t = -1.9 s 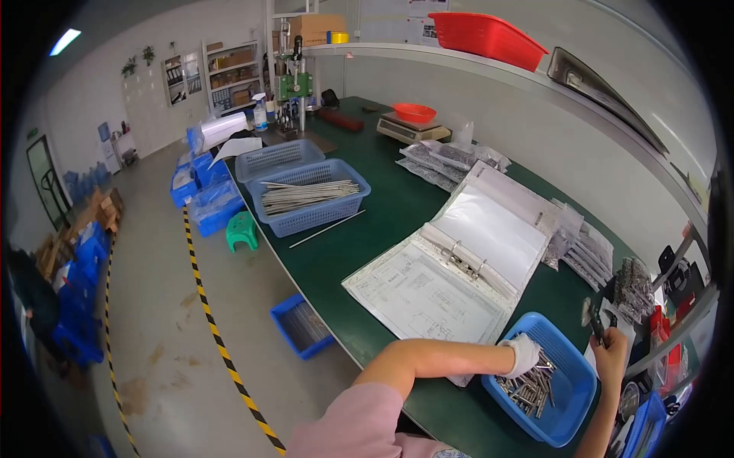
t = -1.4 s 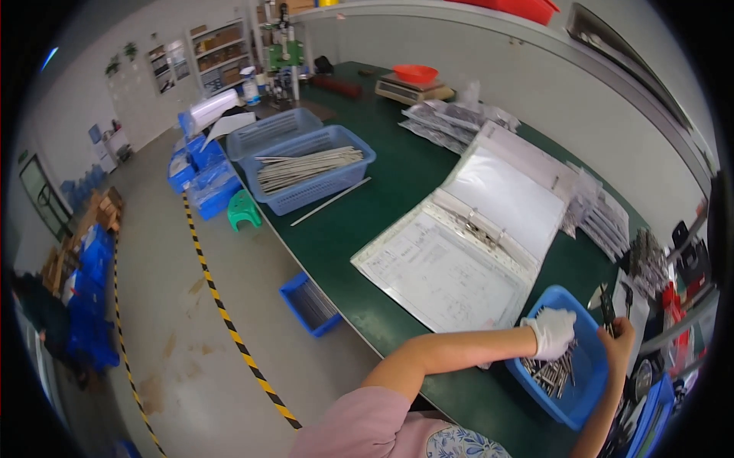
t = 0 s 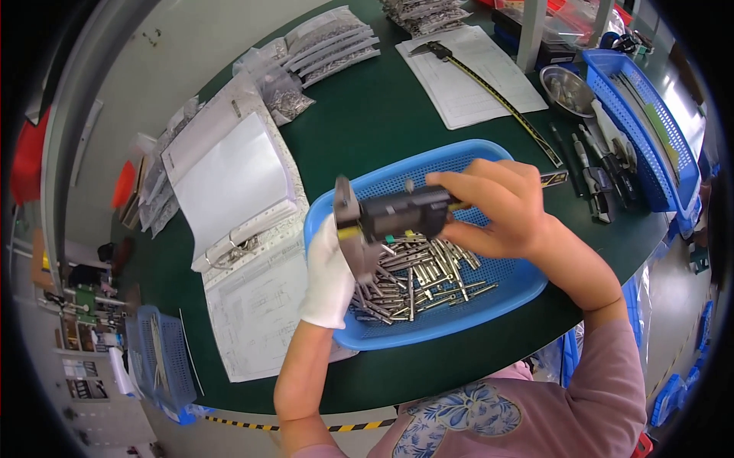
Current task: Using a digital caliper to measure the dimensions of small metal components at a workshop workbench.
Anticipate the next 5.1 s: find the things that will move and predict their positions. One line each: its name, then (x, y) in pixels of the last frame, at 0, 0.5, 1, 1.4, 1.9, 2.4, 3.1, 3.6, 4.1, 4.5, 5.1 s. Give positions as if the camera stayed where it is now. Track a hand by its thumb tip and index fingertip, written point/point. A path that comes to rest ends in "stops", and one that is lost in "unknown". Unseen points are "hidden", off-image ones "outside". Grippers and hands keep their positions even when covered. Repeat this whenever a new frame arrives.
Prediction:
digital caliper: (415, 212) (416, 249) (416, 265) (416, 258) (414, 246) (414, 248) (411, 250) (410, 251) (412, 250) (417, 259) (418, 234)
small steel pin: hidden (331, 228) (321, 239) (326, 236) (315, 244) (316, 244) (315, 244) (315, 245) (322, 247) (329, 249) (338, 246)
left hand: (362, 232)/(366, 232) (303, 232)/(319, 226) (312, 231)/(319, 232) (319, 231)/(339, 219) (312, 239)/(323, 227) (312, 238)/(324, 229) (307, 239)/(320, 228) (306, 241)/(320, 228) unknown
right hand: (440, 223)/(439, 177) (445, 255)/(447, 213) (448, 268)/(447, 223) (448, 263)/(448, 218) (447, 257)/(439, 209) (450, 254)/(437, 210) (446, 254)/(443, 217) (445, 257)/(448, 219) (451, 252)/(444, 218) (447, 262)/(452, 223) (447, 246)/(452, 206)

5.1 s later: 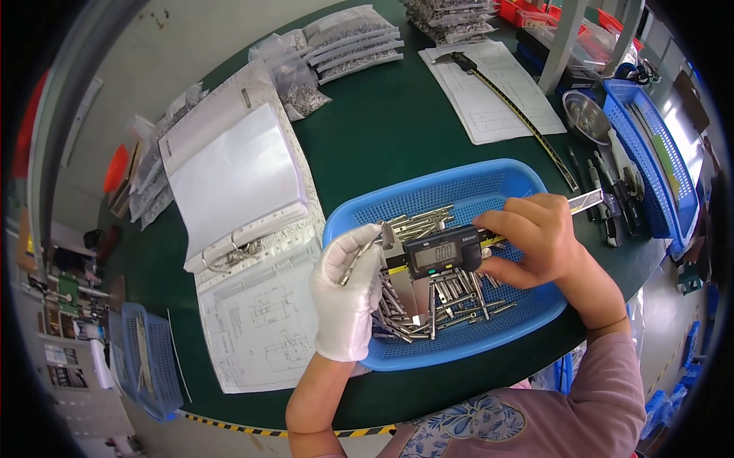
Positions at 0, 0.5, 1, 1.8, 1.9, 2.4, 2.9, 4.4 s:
digital caliper: (452, 250) (444, 272) (442, 272) (440, 271) (439, 272) (441, 272) (440, 273) (487, 214)
small steel pin: (359, 256) (333, 257) (341, 261) (340, 261) (339, 262) (338, 263) (338, 263) hidden
left hand: (370, 249)/(374, 236) (315, 246)/(353, 247) (327, 252)/(365, 250) (324, 251)/(360, 252) (323, 251)/(359, 252) (323, 253)/(360, 254) (323, 252)/(362, 255) (441, 271)/(440, 265)
right hand: (479, 264)/(490, 223) (477, 278)/(483, 242) (477, 277)/(476, 236) (477, 273)/(478, 240) (476, 276)/(480, 241) (474, 279)/(484, 242) (477, 277)/(478, 241) (502, 237)/(506, 194)

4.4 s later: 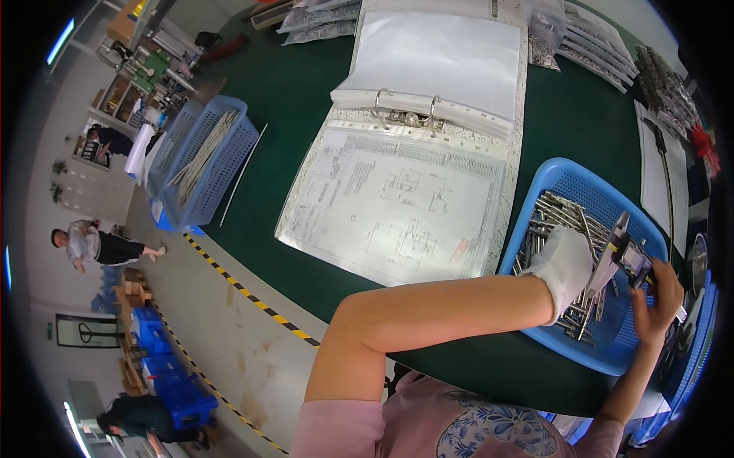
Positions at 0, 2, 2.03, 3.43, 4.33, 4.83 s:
digital caliper: (634, 262) (600, 277) stops
left hand: (565, 275)/(566, 269) (573, 208)/(585, 205) (573, 207)/(586, 205) (567, 214)/(570, 201) (562, 193)/(571, 198) (563, 194)/(571, 199)
right hand: (633, 287)/(652, 260) (612, 302)/(631, 278) (613, 302)/(631, 277) (611, 300)/(635, 279) (611, 300)/(633, 278) (617, 302)/(633, 276)

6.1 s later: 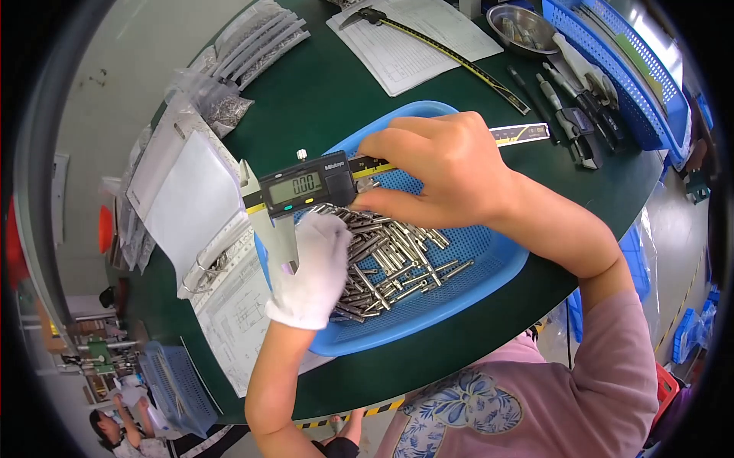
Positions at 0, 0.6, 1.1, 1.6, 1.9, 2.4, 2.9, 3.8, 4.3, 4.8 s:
digital caliper: (319, 182) (312, 192) (353, 254) (357, 253) (355, 256) (361, 245) (416, 166) (375, 227) (362, 237) (370, 219)
small steel pin: hidden hidden (257, 261) (262, 266) (262, 269) (262, 258) (265, 255) (270, 251) (262, 254) hidden
left hand: (346, 235)/(338, 230) (330, 237)/(321, 232) (252, 260)/(252, 254) (266, 264)/(262, 255) (266, 267)/(260, 258) (264, 257)/(262, 249) (330, 235)/(335, 222) (259, 242)/(290, 233) (245, 250)/(269, 237) (358, 248)/(364, 244)
right hand: (371, 196)/(376, 153) (366, 206)/(368, 162) (392, 254)/(391, 214) (397, 250)/(389, 210) (398, 252)/(386, 216) (406, 238)/(393, 204) (441, 184)/(424, 146) (400, 242)/(390, 197) (397, 242)/(388, 200) (400, 234)/(398, 193)

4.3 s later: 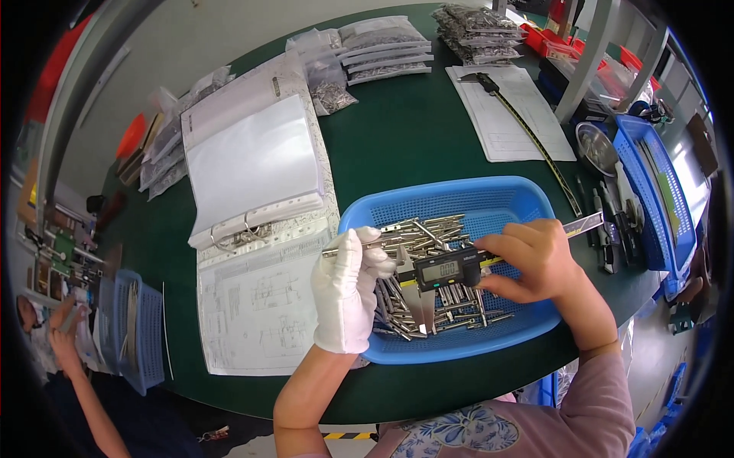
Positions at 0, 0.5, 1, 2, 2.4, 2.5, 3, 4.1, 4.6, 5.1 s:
digital caliper: (454, 268) (464, 256) (495, 233) (476, 245) (471, 280) (481, 247) (481, 265) hidden (455, 286) (450, 284)
small steel pin: (360, 246) hidden hidden hidden hidden hidden (351, 239) (361, 262) stops
left hand: (345, 235)/(373, 234) (431, 277)/(428, 276) (417, 210)/(439, 226) (407, 229)/(410, 237) (405, 227)/(407, 228) (406, 226)/(410, 230) (368, 226)/(378, 224) (368, 256)/(381, 246) (368, 257)/(378, 247) (362, 256)/(373, 248)
right hand: (481, 282)/(490, 247) (483, 277)/(494, 244) (509, 257)/(522, 227) (503, 250)/(499, 225) (497, 273)/(489, 243) (500, 274)/(494, 244) (488, 284)/(498, 236) unknown

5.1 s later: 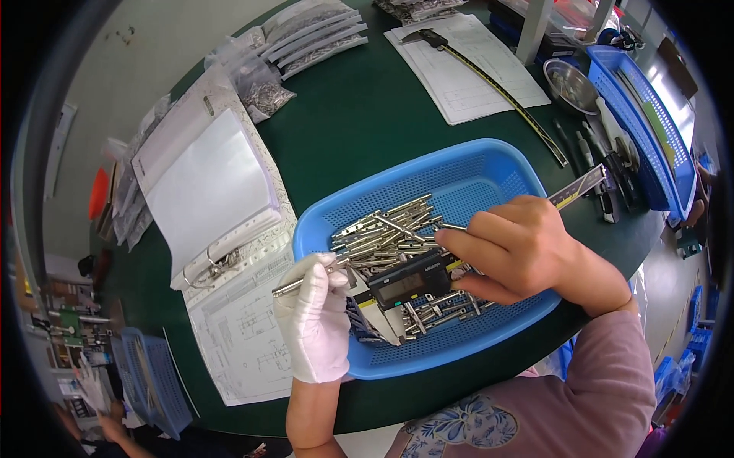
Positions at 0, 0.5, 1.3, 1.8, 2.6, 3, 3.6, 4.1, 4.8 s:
digital caliper: (419, 278) (418, 202) (402, 204) (404, 201) (424, 266) (427, 248) (458, 216) (439, 235) (435, 261)
small steel pin: hidden hidden hidden hidden (320, 253) (350, 255) (389, 250) (317, 255) (330, 258)
left hand: (313, 270)/(324, 257) (371, 247)/(367, 244) (454, 244)/(457, 231) (418, 285)/(419, 277) (280, 258)/(297, 244) (321, 251)/(347, 240) (356, 230)/(381, 234) (321, 252)/(320, 242) (333, 254)/(327, 246)
right hand: (463, 277)/(455, 236) (457, 229)/(470, 187) (445, 230)/(459, 188) (448, 230)/(462, 189) (464, 272)/(470, 231) (454, 257)/(457, 218) (479, 231)/(478, 193) (470, 248)/(475, 205) (469, 269)/(471, 221)

